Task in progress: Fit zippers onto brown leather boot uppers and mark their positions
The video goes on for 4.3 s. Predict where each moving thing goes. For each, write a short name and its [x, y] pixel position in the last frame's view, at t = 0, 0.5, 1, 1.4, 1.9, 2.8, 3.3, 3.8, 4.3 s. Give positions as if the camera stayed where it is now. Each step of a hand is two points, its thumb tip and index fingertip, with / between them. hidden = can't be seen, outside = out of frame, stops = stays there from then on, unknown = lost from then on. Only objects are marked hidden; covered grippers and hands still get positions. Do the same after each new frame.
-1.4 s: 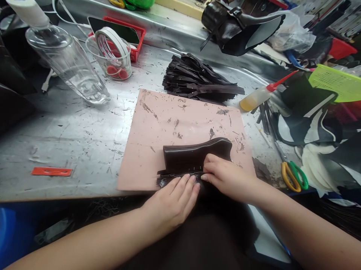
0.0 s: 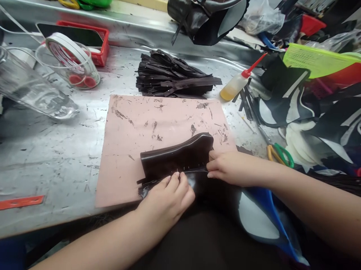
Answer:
brown leather boot upper with zipper: [193, 174] [189, 173] [188, 172] [186, 171] [183, 172] [191, 172] [205, 173] [210, 173] [209, 171]
white marking pen: [246, 123] [246, 123] [246, 123] [246, 123] [246, 123] [246, 123] [285, 111] [232, 170] [220, 177]
left hand: [182, 197]/[187, 188] [198, 195]/[203, 180] [203, 192]/[205, 176] [206, 192]/[211, 177] [206, 188]/[211, 175] [194, 188]/[201, 180] [204, 197]/[211, 184] [194, 196]/[197, 183] [194, 199]/[195, 182]
right hand: [208, 173]/[216, 180] [206, 169]/[213, 171] [224, 171]/[233, 172] [224, 166]/[230, 169] [229, 164]/[233, 168] [231, 135]/[234, 130] [272, 119]/[275, 121] [216, 164]/[211, 167] [205, 174]/[201, 178]

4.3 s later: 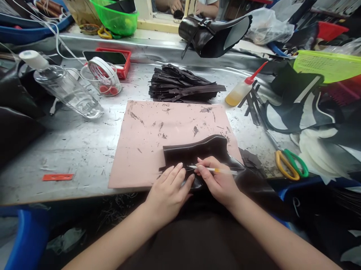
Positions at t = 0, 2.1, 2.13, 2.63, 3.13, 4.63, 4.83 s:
brown leather boot upper with zipper: [209, 168] [200, 172] [201, 170] [203, 173] [202, 171] stops
white marking pen: [213, 170] [275, 153] [271, 160] [262, 157] [260, 158] [244, 160] [235, 148]
clear plastic bottle with white cap: [67, 89] [67, 89] [67, 89] [69, 95] [83, 119] outside [44, 96]
left hand: [191, 190]/[193, 176] [176, 190]/[169, 167] [171, 187]/[164, 163] [86, 100]/[59, 89] [98, 125]/[68, 110] outside [57, 90]/outside
right hand: [200, 166]/[197, 169] [255, 145]/[246, 144] [251, 145]/[242, 145] [243, 152]/[237, 147] [236, 144]/[227, 143] [225, 151]/[224, 150] [216, 146]/[223, 147]

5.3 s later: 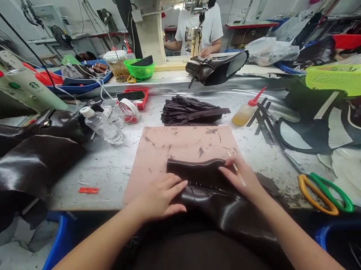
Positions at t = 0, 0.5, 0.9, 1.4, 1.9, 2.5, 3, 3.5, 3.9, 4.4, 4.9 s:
left hand: [189, 212]/[188, 184] [192, 203]/[191, 177] [196, 209]/[193, 177] [199, 219]/[201, 183] [198, 222]/[205, 184] [202, 222]/[207, 183] [190, 214]/[194, 179] [196, 216]/[192, 178] [193, 218]/[189, 178] [190, 223]/[186, 179] [196, 221]/[190, 178]

